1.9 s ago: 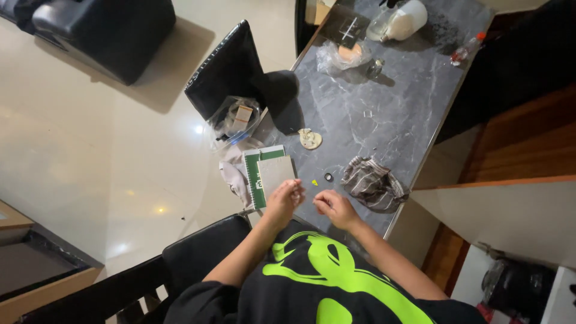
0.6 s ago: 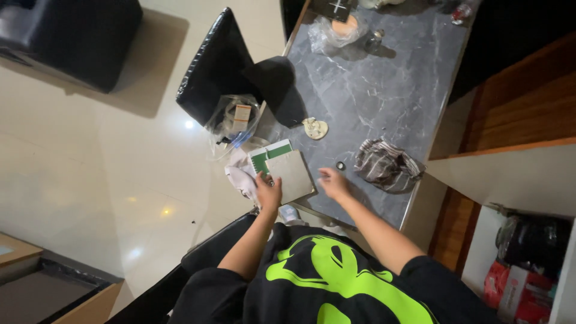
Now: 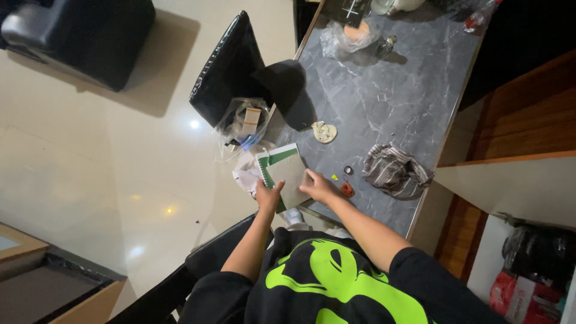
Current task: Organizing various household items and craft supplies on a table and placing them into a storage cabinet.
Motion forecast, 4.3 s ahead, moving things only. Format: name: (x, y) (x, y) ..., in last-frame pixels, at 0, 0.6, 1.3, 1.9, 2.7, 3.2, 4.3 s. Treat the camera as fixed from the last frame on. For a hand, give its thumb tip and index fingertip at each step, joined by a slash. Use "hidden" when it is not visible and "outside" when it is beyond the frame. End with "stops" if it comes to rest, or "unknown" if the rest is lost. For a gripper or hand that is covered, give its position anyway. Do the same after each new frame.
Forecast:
stacked green and silver notebooks: (284, 176) (288, 185) (415, 283) outside hidden hidden hidden
small orange tape dispenser: (347, 189) (392, 212) (487, 258) outside outside hidden hidden
left hand: (283, 181)/(268, 180) (277, 188)/(268, 179) (342, 217)/(345, 223) outside outside outside unknown
right hand: (300, 188)/(307, 168) (340, 193)/(337, 186) (500, 277)/(507, 253) outside outside unknown

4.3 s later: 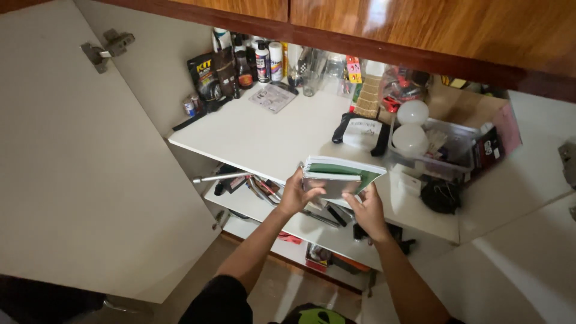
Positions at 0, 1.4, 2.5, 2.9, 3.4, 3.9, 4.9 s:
stacked green and silver notebooks: (340, 178) (211, 83) (189, 72) (169, 83) (177, 106) (128, 135) outside
left hand: (325, 191)/(319, 170) (224, 120)/(219, 109) (222, 125)/(216, 107) (204, 121)/(196, 117) (204, 147)/(207, 144) (195, 198)/(199, 195) outside
right hand: (345, 195)/(353, 180) (238, 124)/(245, 110) (237, 127)/(236, 114) (231, 135)/(230, 124) (245, 140)/(250, 124) (224, 193)/(217, 180) outside

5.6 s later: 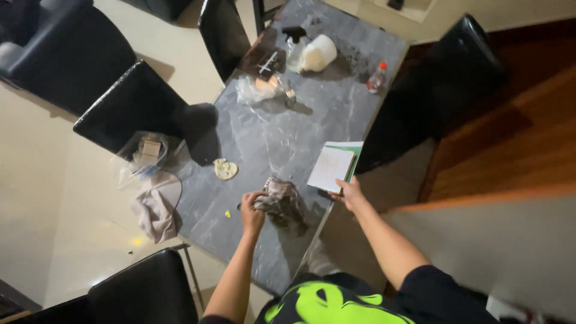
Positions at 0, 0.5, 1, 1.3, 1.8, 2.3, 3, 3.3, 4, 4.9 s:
stacked green and silver notebooks: (334, 167) (358, 148) (356, 140) stops
large white light bulb: (318, 54) (318, 54) (318, 54) (318, 54) (374, 45) (384, 56) (339, 125) (341, 199) outside hidden
striped gray cloth: (282, 203) (317, 196) (317, 170) stops
left hand: (259, 204)/(264, 193) (315, 186)/(307, 157) (339, 132)/(329, 114) (336, 125)/(328, 110) (332, 129)/(325, 115) (334, 132)/(326, 118) (313, 170)/(303, 151) (317, 208)/(320, 196) outside outside
right hand: (336, 179)/(339, 176) (359, 174)/(373, 167) (353, 101)/(367, 96) (355, 67)/(376, 79) (360, 59)/(381, 71) (372, 80)/(395, 79) (353, 140)/(346, 109) (349, 207)/(362, 165) outside unknown

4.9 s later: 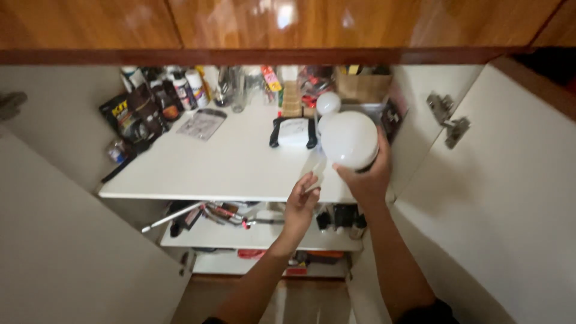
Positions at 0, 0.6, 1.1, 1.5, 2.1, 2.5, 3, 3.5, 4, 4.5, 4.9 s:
large white light bulb: (348, 141) (358, 96) (362, 100) stops
left hand: (316, 191)/(310, 175) (340, 123)/(340, 104) (332, 124)/(336, 105) (271, 182)/(267, 168) outside outside outside outside outside outside outside
right hand: (336, 166)/(378, 130) (348, 117)/(378, 83) (360, 128)/(378, 107) (291, 180)/(289, 170) outside outside outside outside outside outside outside

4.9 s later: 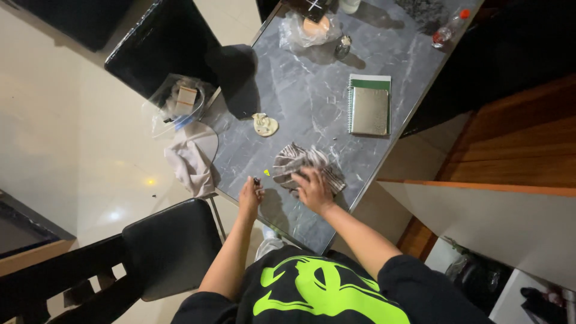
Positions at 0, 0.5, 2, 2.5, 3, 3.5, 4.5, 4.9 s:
striped gray cloth: (307, 169) (324, 183) (324, 203) stops
small black ring: (256, 182) (263, 182) (287, 189) (315, 202) (414, 283) outside outside outside
tiny metal screw: (335, 139) (335, 139) (339, 188) (366, 227) hidden hidden outside hidden
left hand: (250, 178)/(259, 180) (260, 182)/(264, 178) (283, 185)/(289, 187) (311, 199)/(318, 202) (416, 284)/(424, 280) outside outside outside
right hand: (300, 189)/(291, 176) (337, 183)/(334, 169) (336, 187)/(338, 185) (364, 217)/(362, 214) outside outside outside outside

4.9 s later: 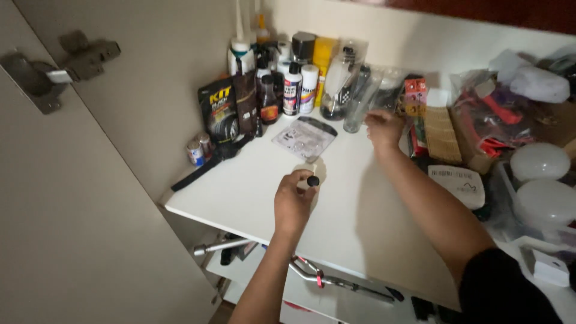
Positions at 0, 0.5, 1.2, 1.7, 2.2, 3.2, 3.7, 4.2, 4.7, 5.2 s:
small black ring: (312, 181) (307, 177) (362, 111) hidden hidden hidden hidden hidden hidden hidden
left hand: (314, 189)/(310, 174) (310, 185)/(307, 171) (307, 185)/(280, 155) (297, 195)/(266, 172) outside outside outside unknown
right hand: (365, 116)/(367, 114) (336, 136)/(332, 131) (361, 117)/(366, 105) (374, 137)/(370, 136) outside outside outside outside outside outside

